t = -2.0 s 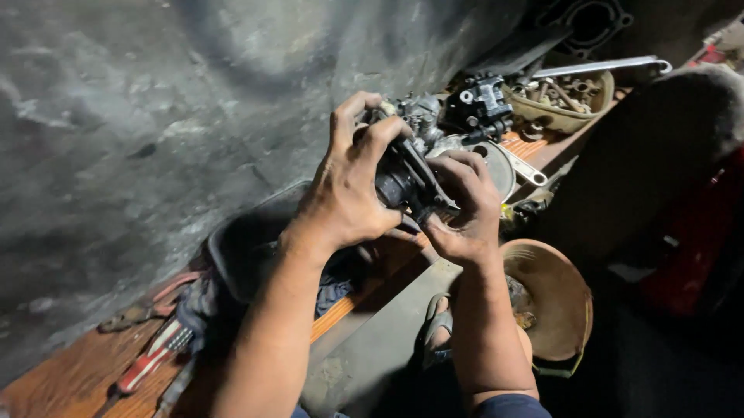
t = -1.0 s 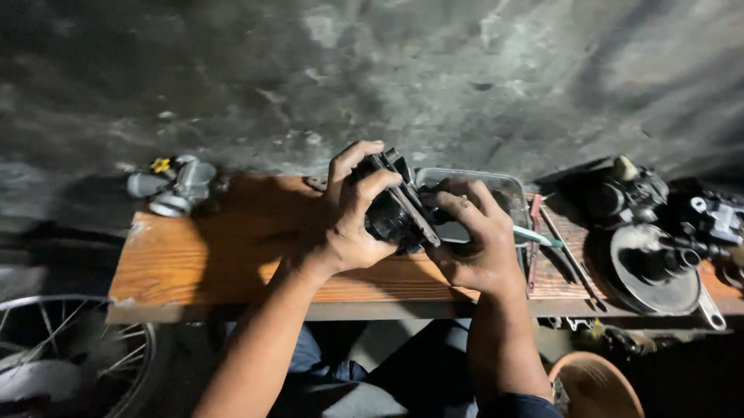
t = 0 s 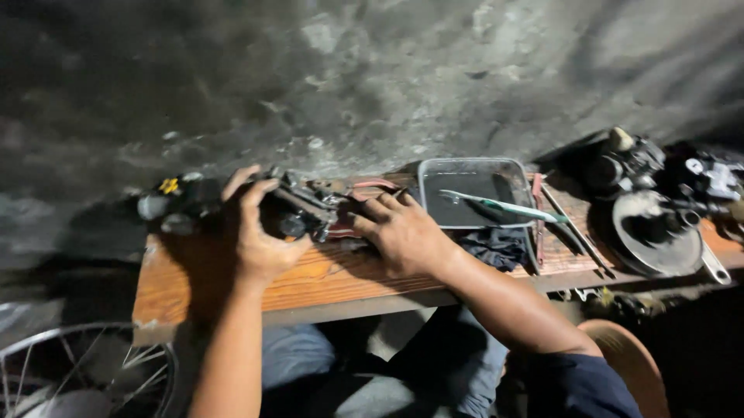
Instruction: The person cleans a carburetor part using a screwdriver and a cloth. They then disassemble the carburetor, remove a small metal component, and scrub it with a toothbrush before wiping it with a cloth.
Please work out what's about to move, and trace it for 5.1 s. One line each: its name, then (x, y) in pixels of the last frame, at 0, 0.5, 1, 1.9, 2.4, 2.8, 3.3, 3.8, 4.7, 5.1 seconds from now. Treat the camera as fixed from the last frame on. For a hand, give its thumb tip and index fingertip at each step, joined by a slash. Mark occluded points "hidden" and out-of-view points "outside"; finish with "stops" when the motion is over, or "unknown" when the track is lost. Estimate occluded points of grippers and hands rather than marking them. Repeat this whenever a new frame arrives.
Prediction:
black metal caliper-like assembly: (296, 211) (336, 216) (339, 229) (335, 213) (332, 220) (330, 234) (329, 233) (331, 235) (312, 213) (322, 218)
left hand: (314, 222)/(275, 173) (339, 237)/(324, 189) (352, 249)/(333, 197) (338, 243)/(331, 174) (325, 243)/(339, 181) (314, 253)/(343, 194) (327, 258)/(337, 192) (329, 273)/(341, 196) (331, 215)/(307, 190) (315, 193)/(307, 203)
right hand: (355, 261)/(347, 218) (381, 243)/(390, 206) (396, 219)/(393, 199) (383, 229)/(390, 206) (385, 231)/(390, 209) (387, 223)/(387, 205) (376, 221)/(378, 212) (384, 213)/(386, 204) (357, 260)/(347, 208) (353, 260)/(349, 207)

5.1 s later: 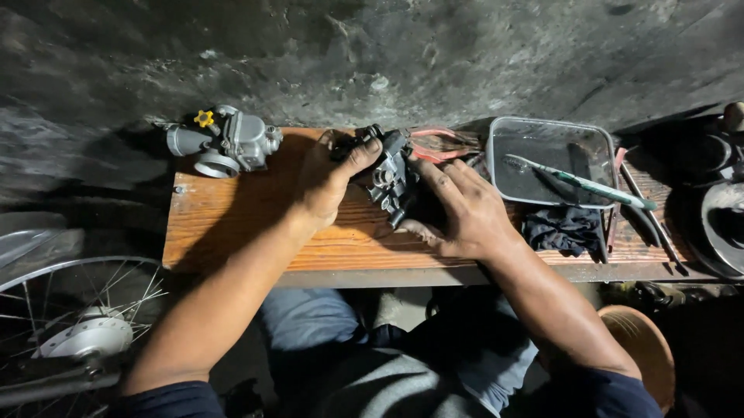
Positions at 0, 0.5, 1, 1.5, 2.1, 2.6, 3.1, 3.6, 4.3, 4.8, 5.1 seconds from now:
black metal caliper-like assembly: (384, 172) (386, 179) (403, 193) (404, 191) (403, 191) (404, 190) (404, 190) (405, 190) (396, 174) (404, 172) (406, 171)
left hand: (384, 141)/(366, 151) (389, 147)/(369, 158) (417, 181)/(387, 172) (415, 179)/(385, 169) (412, 182)/(383, 169) (413, 183)/(384, 172) (414, 187)/(385, 175) (415, 186)/(385, 171) (403, 152)/(374, 151) (419, 182)/(396, 158) (414, 190)/(396, 162)
right hand: (410, 224)/(418, 164) (415, 227)/(423, 176) (450, 200)/(450, 208) (441, 211)/(442, 187) (439, 213)/(443, 197) (440, 212)/(446, 200) (453, 218)/(445, 194) (450, 211)/(439, 192) (468, 212)/(473, 179) (423, 207)/(434, 146) (423, 211)/(438, 149)

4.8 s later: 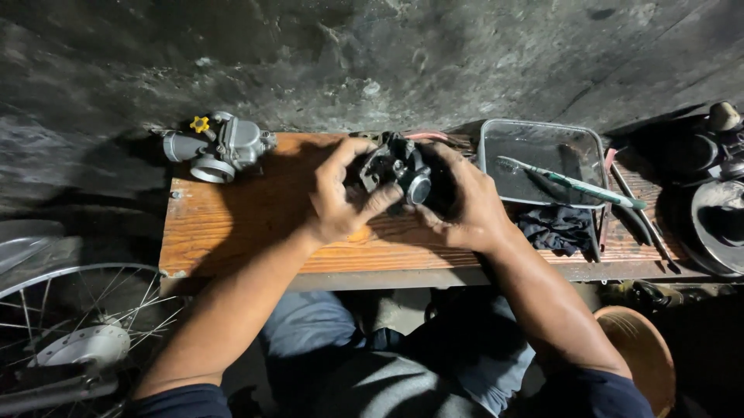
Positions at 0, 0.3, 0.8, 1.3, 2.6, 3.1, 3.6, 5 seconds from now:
black metal caliper-like assembly: (396, 173) (398, 172) (402, 174) (413, 180) (400, 193) (399, 197) (398, 198) (389, 199)
left hand: (411, 182)/(389, 159) (406, 191)/(388, 163) (399, 195)/(386, 167) (400, 215)/(383, 118) (400, 231)/(424, 166) (410, 207)/(420, 175) (410, 208)/(419, 178) (410, 214)/(414, 185)
right hand: (416, 207)/(426, 147) (417, 212)/(430, 150) (418, 212)/(433, 157) (419, 216)/(445, 164) (430, 212)/(449, 204) (422, 213)/(430, 206) (422, 211)/(429, 205) (439, 223)/(435, 203)

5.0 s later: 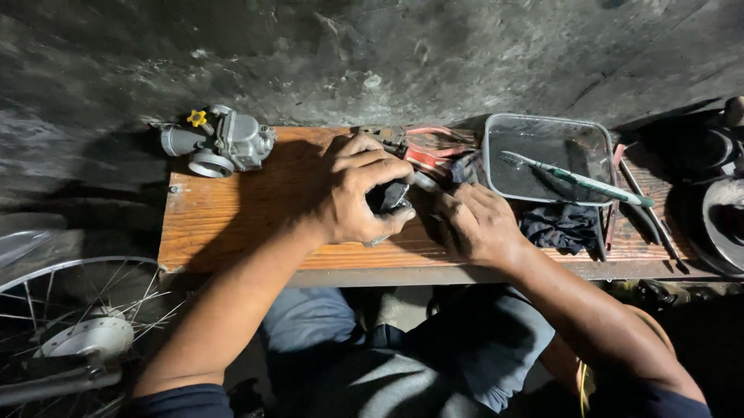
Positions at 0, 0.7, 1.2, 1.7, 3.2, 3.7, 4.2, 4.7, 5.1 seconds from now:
black metal caliper-like assembly: (386, 197) (385, 199) (382, 199) (366, 199) (366, 199) (366, 199) (389, 212) (396, 201) (389, 205)
small blue-gray cloth: (465, 168) (465, 168) (465, 168) (479, 185) (249, 208) (242, 206) stops
left hand: (409, 212)/(413, 183) (411, 213)/(413, 183) (415, 208)/(411, 177) (474, 219)/(479, 206) (267, 230)/(269, 223) (331, 224)/(323, 194) (403, 236)/(408, 174) (397, 231)/(415, 178) (367, 255)/(447, 165)
right hand: (438, 221)/(434, 201) (468, 198)/(466, 179) (461, 196)/(473, 182) (494, 218)/(507, 217) (473, 229)/(483, 217) (449, 233)/(455, 224) (445, 229)/(447, 225) (444, 228)/(450, 222) (440, 205)/(455, 199)

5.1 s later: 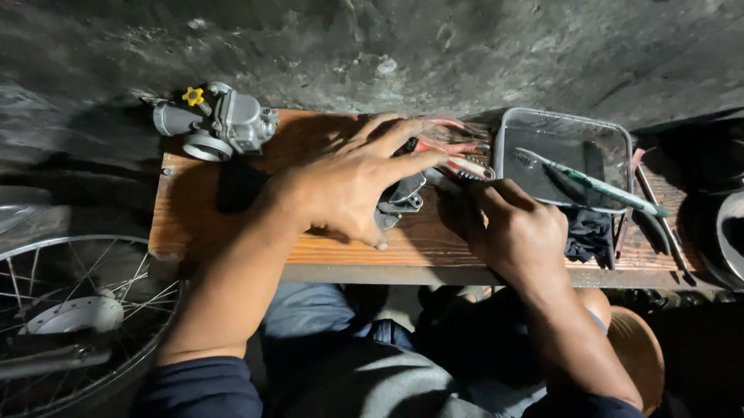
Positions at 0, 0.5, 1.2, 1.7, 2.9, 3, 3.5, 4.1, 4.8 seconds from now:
black metal caliper-like assembly: (401, 192) (396, 190) (401, 180) (413, 177) (409, 164) (411, 165) (413, 173) (420, 184) (395, 185)
left hand: (373, 242)/(465, 152) (395, 215)/(418, 169) (408, 195)/(413, 153) (429, 180)/(424, 141) (427, 166)/(417, 134) (426, 168)/(416, 136) (430, 176)/(421, 140) (438, 212)/(427, 151) (352, 174)/(361, 148)
right hand: (453, 194)/(468, 189) (442, 193)/(458, 186) (438, 203)/(459, 185) (434, 215)/(434, 194) (458, 213)/(469, 211) (454, 213)/(467, 210) (454, 213)/(456, 189) (445, 223)/(452, 194) (436, 215)/(444, 197)

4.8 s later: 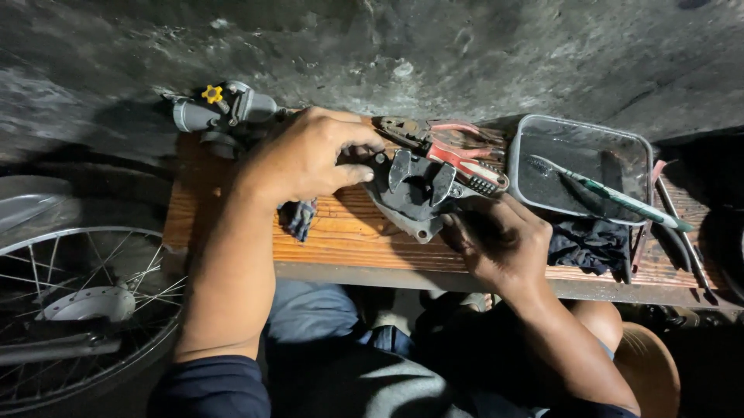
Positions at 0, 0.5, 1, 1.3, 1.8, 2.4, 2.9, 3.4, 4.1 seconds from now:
flat dark metal plate (brake pad): (370, 168) (366, 200) (352, 196) (348, 198) (358, 192) (412, 198) (433, 210) (436, 215) (486, 166)
left hand: (370, 178)/(379, 152) (362, 156)/(380, 146) (360, 152)/(361, 156) (363, 163)/(360, 164) (376, 154)/(373, 153) (400, 180)/(395, 159) (419, 186)/(414, 170) (425, 200)/(421, 181) (395, 137)/(400, 123)
right hand: (451, 222)/(460, 205) (399, 290)/(412, 277) (401, 277)/(391, 259) (400, 276)/(391, 258) (405, 272)/(400, 260) (431, 247)/(458, 207) (445, 243)/(466, 207) (446, 246)/(467, 214) (479, 189)/(513, 178)

